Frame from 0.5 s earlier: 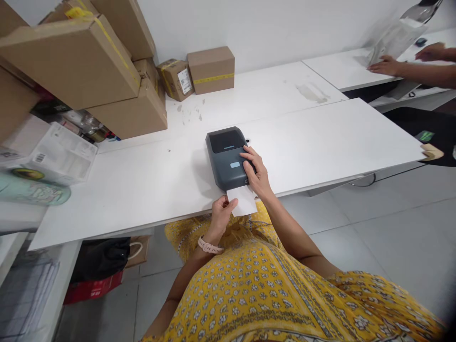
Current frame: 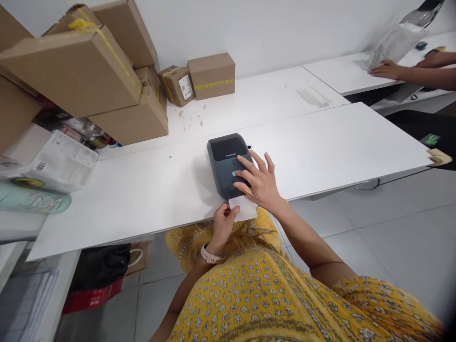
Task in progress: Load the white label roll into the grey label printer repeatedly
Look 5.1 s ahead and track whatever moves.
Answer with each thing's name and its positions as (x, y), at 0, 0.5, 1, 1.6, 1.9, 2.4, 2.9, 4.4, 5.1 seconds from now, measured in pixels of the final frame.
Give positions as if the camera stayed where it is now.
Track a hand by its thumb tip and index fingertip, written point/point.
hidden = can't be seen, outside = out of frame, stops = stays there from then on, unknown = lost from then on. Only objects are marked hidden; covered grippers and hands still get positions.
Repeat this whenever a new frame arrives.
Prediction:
grey label printer: (231, 165) (232, 165) (234, 167) (229, 159) (228, 156) stops
thick white label roll: hidden hidden hidden (229, 161) (229, 161) (228, 160) (231, 158) (263, 158) (263, 158)
thin white label roll: (250, 148) (250, 148) (250, 148) (250, 148) (250, 148) hidden hidden (260, 122) (258, 177)
left hand: (239, 206)/(236, 210) (221, 199)/(214, 186) (218, 192)/(209, 176) (222, 167)/(209, 151) (219, 169)/(209, 153) (217, 172)/(205, 152) stops
right hand: (233, 183)/(235, 177) (247, 178)/(241, 170) (264, 179)/(255, 164) (228, 100)/(232, 65) (227, 96)/(236, 65) (227, 166)/(218, 155) (237, 171)/(216, 148) (260, 121)/(253, 125) (252, 172)/(238, 161)

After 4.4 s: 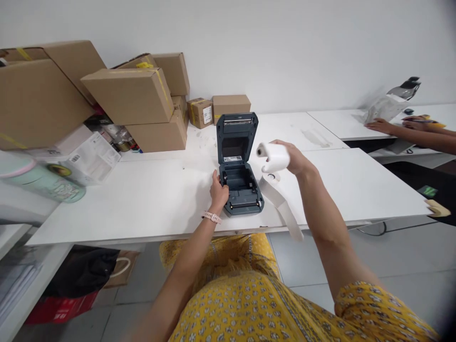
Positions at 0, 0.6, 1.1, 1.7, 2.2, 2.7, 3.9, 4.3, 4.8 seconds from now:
grey label printer: (239, 173) (238, 173) (237, 169) (238, 171) (238, 171) (238, 171) (237, 172) (239, 173) (240, 184)
thin white label roll: (269, 151) (265, 194) (231, 220) (239, 186) stops
left hand: (226, 188)/(215, 170) (226, 188)/(216, 170) (227, 185)/(216, 171) (227, 187)/(221, 171) (230, 186)/(222, 171) (230, 187)/(222, 170) (235, 189)/(221, 175) (241, 202)/(221, 185) (244, 216)/(224, 197)
right hand: (270, 150)/(263, 153) (261, 189)/(249, 179) (231, 221)/(215, 215) (233, 187)/(232, 185) (232, 187)/(231, 186) (237, 199)/(230, 190) (238, 218)/(233, 202) (263, 145)/(259, 131) (261, 151)/(247, 154)

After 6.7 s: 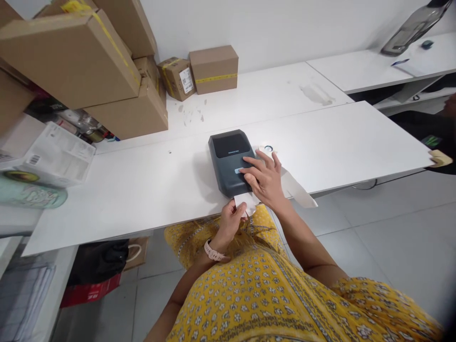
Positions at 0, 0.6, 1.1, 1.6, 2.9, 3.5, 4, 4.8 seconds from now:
grey label printer: (234, 163) (235, 164) (236, 163) (229, 152) stops
thick white label roll: (267, 152) (267, 152) (267, 152) (267, 152) (267, 152) (267, 152) (251, 154) (229, 156)
thin white label roll: (234, 166) (234, 166) (234, 166) (234, 166) (245, 138) (251, 140) stops
left hand: (248, 202)/(246, 207) (216, 196)/(212, 188) (216, 178)/(213, 170) (227, 170)/(214, 157) (217, 168)/(209, 149) stops
right hand: (244, 173)/(239, 174) (255, 186)/(257, 168) (258, 136)/(263, 105) (237, 127)/(232, 113) (244, 148)/(234, 135) (250, 143)/(248, 135) unknown

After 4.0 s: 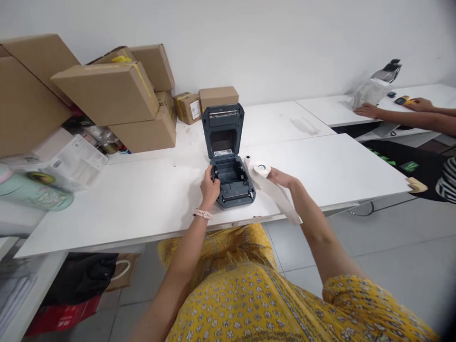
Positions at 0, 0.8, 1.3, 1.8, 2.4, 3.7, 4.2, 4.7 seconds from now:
grey label printer: (229, 165) (228, 164) (228, 164) (228, 165) (228, 165) (231, 177) stops
thick white label roll: (245, 172) (227, 171) (227, 173) (228, 173) (228, 173) hidden hidden hidden
left hand: (215, 180)/(212, 165) (215, 181)/(211, 166) (216, 181)/(212, 167) (223, 183)/(210, 174) (232, 196)/(216, 181) (230, 218)/(221, 210) (248, 218)/(243, 218) (241, 221)/(237, 224)

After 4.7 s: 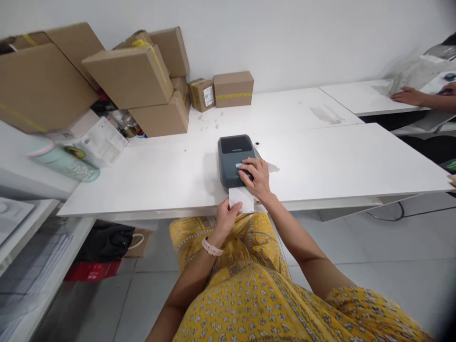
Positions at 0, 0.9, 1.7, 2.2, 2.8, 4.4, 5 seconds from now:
grey label printer: (237, 161) (236, 161) (236, 161) (236, 161) (236, 161) (238, 160) (235, 149)
left hand: (243, 201)/(239, 204) (212, 179)/(213, 186) (215, 181)/(218, 184) (216, 182)/(218, 181) (217, 182)/(219, 181) (217, 182)/(216, 166) (220, 130)/(214, 119)
right hand: (241, 169)/(239, 168) (242, 168)/(237, 166) (243, 171)/(237, 167) (241, 169)/(235, 167) (242, 169)/(236, 166) (266, 175)/(260, 159) (252, 105)/(253, 91)

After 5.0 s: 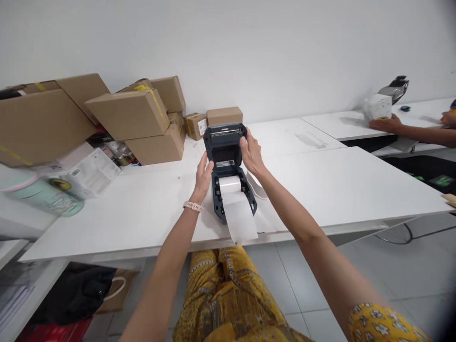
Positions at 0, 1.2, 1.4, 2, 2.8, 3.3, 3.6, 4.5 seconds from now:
thick white label roll: (229, 185) (229, 185) (228, 183) (256, 171) (262, 175) stops
left hand: (212, 159)/(207, 149) (219, 178)/(214, 169) (214, 177)/(215, 169) (215, 176)/(215, 170) unknown
right hand: (242, 137)/(242, 125) (244, 169)/(245, 162) (225, 187)/(219, 177) (255, 184)/(240, 156) (275, 172)/(276, 152) (249, 177)/(243, 175) (254, 167)/(254, 162) unknown

